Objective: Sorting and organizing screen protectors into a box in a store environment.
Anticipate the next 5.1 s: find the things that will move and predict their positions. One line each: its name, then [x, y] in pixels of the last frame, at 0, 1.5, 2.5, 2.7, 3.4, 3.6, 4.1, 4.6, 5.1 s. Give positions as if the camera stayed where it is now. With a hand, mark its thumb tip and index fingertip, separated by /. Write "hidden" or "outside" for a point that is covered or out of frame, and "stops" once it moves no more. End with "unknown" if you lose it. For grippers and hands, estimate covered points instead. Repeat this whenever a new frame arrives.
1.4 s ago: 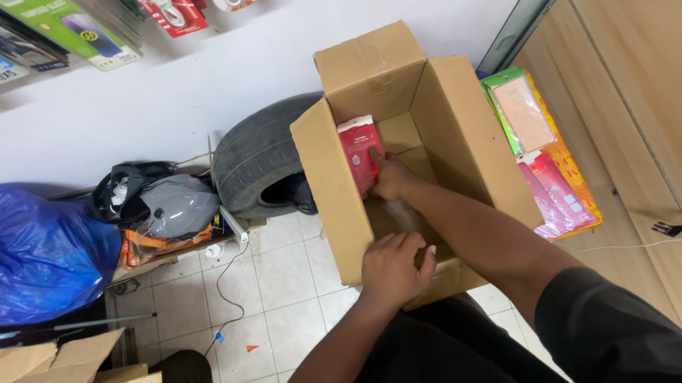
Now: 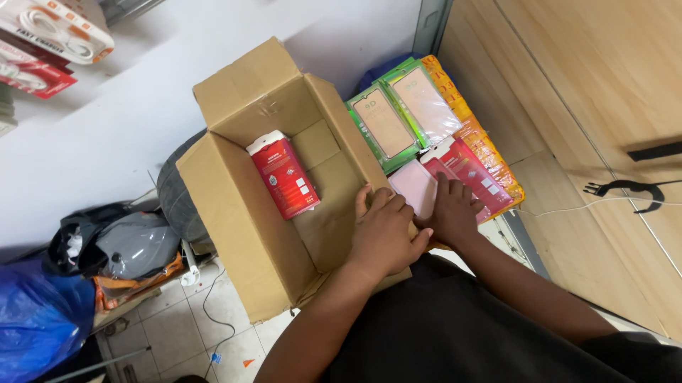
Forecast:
dark red Ceramics package: hidden [358, 230] [366, 260] [362, 260] [358, 269] [365, 266] [350, 241] [329, 208] [319, 200]
pale pink screen protector: [413, 188] [381, 234] [338, 187] [336, 195] hidden hidden hidden hidden hidden
left hand: [428, 233]/[408, 221] [299, 212]/[372, 189] [294, 219]/[383, 189] [270, 222]/[373, 185] [271, 228]/[367, 201] [333, 237]/[362, 197] [327, 211]/[320, 186] [294, 207]/[297, 163] [263, 182]/[273, 168]
right hand: [415, 219]/[442, 173] [414, 225]/[407, 205] [363, 204]/[352, 95] [360, 200]/[348, 165] [354, 255]/[355, 230] [356, 246]/[391, 211] [354, 266]/[353, 218] [351, 274]/[336, 226] [363, 249]/[356, 234]

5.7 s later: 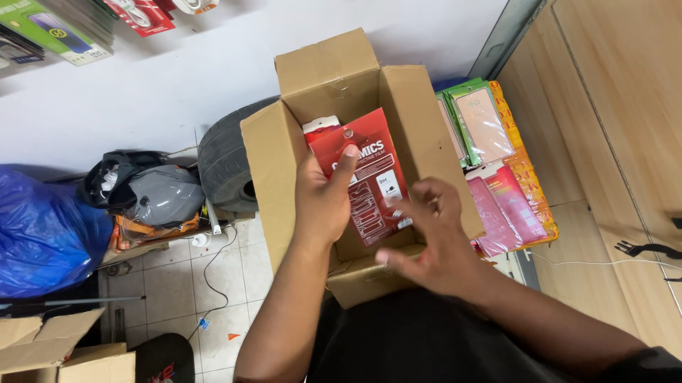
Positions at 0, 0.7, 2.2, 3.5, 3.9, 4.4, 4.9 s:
dark red Ceramics package: [368, 181] [330, 157] [321, 158] stops
left hand: [351, 150]/[357, 136] [338, 222]/[331, 220] [472, 229]/[451, 209] [464, 228]/[443, 211] stops
right hand: [379, 263]/[379, 209] [344, 177]/[345, 150] [461, 227]/[495, 186] [479, 243]/[506, 210] [504, 221]/[516, 216] [493, 217]/[528, 198] [497, 215]/[525, 195]

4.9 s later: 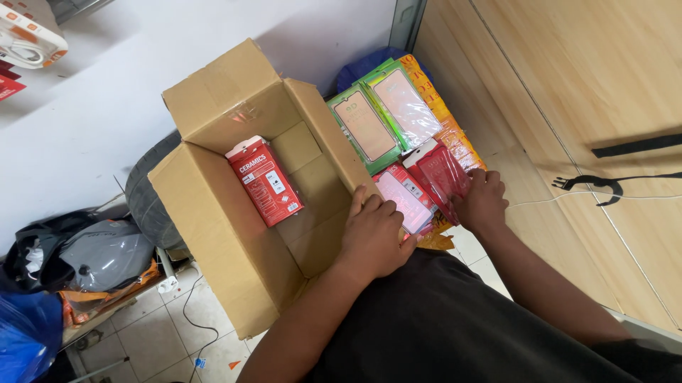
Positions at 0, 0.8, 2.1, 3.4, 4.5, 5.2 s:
shiny red screen protector package: [435, 176] [431, 167] [317, 225] [341, 223] [360, 225] [336, 171]
red 99D screen protector: [440, 180] [461, 170] [288, 108] [298, 215] hidden hidden
left hand: [414, 238]/[394, 228] [418, 221]/[400, 184] [191, 251]/[306, 168] [237, 191]/[328, 157] [336, 196]/[327, 179] [322, 208]/[320, 196]
right hand: [451, 199]/[472, 174] [470, 188]/[470, 172] [295, 147]/[298, 129] [320, 232]/[305, 203] [356, 183]/[349, 173] [349, 211]/[335, 202]

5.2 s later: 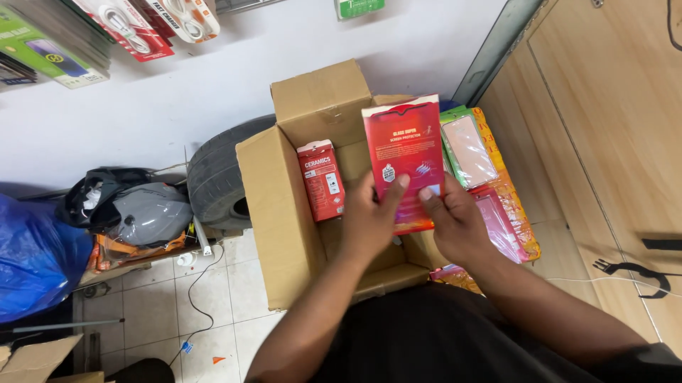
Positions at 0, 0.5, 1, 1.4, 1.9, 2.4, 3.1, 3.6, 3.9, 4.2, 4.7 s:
shiny red screen protector package: [405, 165] [342, 159] [326, 173] stops
shiny red screen protector package: hidden hidden hidden hidden hidden [488, 194] [485, 185] [407, 212] [395, 224] [400, 239] [395, 241]
red 99D screen protector: [498, 227] [498, 227] [498, 227] [498, 227] [498, 227] [492, 200] [491, 202] [425, 221] [411, 236] [459, 151] [421, 161]
left hand: [406, 178]/[402, 171] [357, 242]/[339, 247] [350, 247]/[336, 250] [352, 245]/[338, 245] [399, 227]/[391, 215] [471, 233]/[454, 222] [470, 191]/[464, 156] [372, 177]/[370, 179] [350, 177]/[420, 181] [360, 190]/[415, 183] [350, 189]/[426, 191]
right hand: [423, 190]/[411, 181] [349, 175]/[360, 159] [334, 204]/[339, 163] [333, 211]/[313, 170] [407, 193]/[415, 180] [481, 234]/[524, 205] [502, 226]/[517, 191] [457, 235]/[456, 217] [446, 227]/[447, 218] [433, 185]/[433, 172] [426, 193]/[434, 182]

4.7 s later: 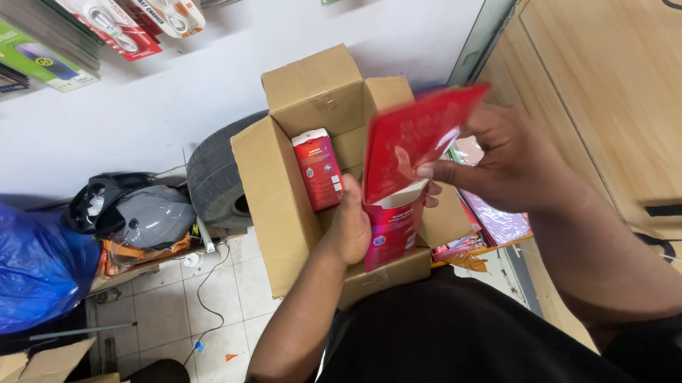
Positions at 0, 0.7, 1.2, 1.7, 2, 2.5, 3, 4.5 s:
shiny red screen protector package: [394, 226] [395, 223] [400, 229] [425, 164] [409, 155] [371, 154] [362, 170] [323, 162]
red 99D screen protector: [416, 140] [389, 195] hidden hidden hidden hidden hidden hidden
red 99D screen protector: [498, 216] [498, 216] [498, 216] [498, 216] [498, 216] [498, 216] [498, 216] [487, 188]
left hand: [346, 175]/[423, 174] [324, 165]/[413, 164] [384, 184]/[378, 160] [412, 222]/[409, 216] [395, 210]/[362, 165] [369, 193]/[369, 174] [371, 197]/[387, 195] [446, 213]/[437, 200]
right hand: [422, 173]/[429, 161] [409, 214]/[403, 186] [405, 221]/[412, 198] [428, 178]/[446, 157] [413, 178]/[434, 159] [393, 213]/[411, 173] [375, 233]/[373, 199] [483, 192]/[497, 178]

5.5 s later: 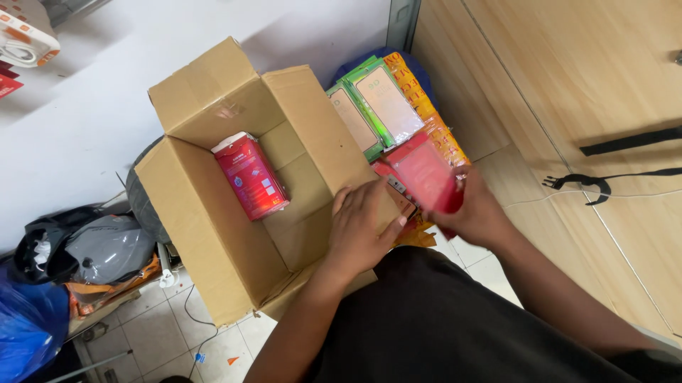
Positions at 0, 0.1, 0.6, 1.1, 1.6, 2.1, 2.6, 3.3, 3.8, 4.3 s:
shiny red screen protector package: [420, 173] [400, 197] [323, 239] [285, 277] [273, 288] [286, 286] [278, 281] [303, 277] [299, 266] [266, 269]
red 99D screen protector: [426, 179] [408, 204] [366, 212] [337, 225] [282, 208] [266, 250] hidden hidden hidden hidden
left hand: [403, 221]/[387, 181] [395, 213]/[365, 167] [301, 215]/[291, 188] [238, 257]/[291, 213] [205, 271]/[289, 207] [206, 249]/[307, 206] [199, 248]/[293, 219] [281, 233]/[291, 215] [272, 236]/[263, 233] [230, 242]/[242, 228]
right hand: [429, 216]/[460, 173] [417, 225]/[433, 185] [386, 222]/[385, 203] [313, 247]/[302, 238] [271, 235]/[269, 218] [281, 249]/[269, 220] [290, 260]/[276, 237] [301, 254]/[316, 236] [313, 242]/[316, 220] [288, 277]/[295, 226]

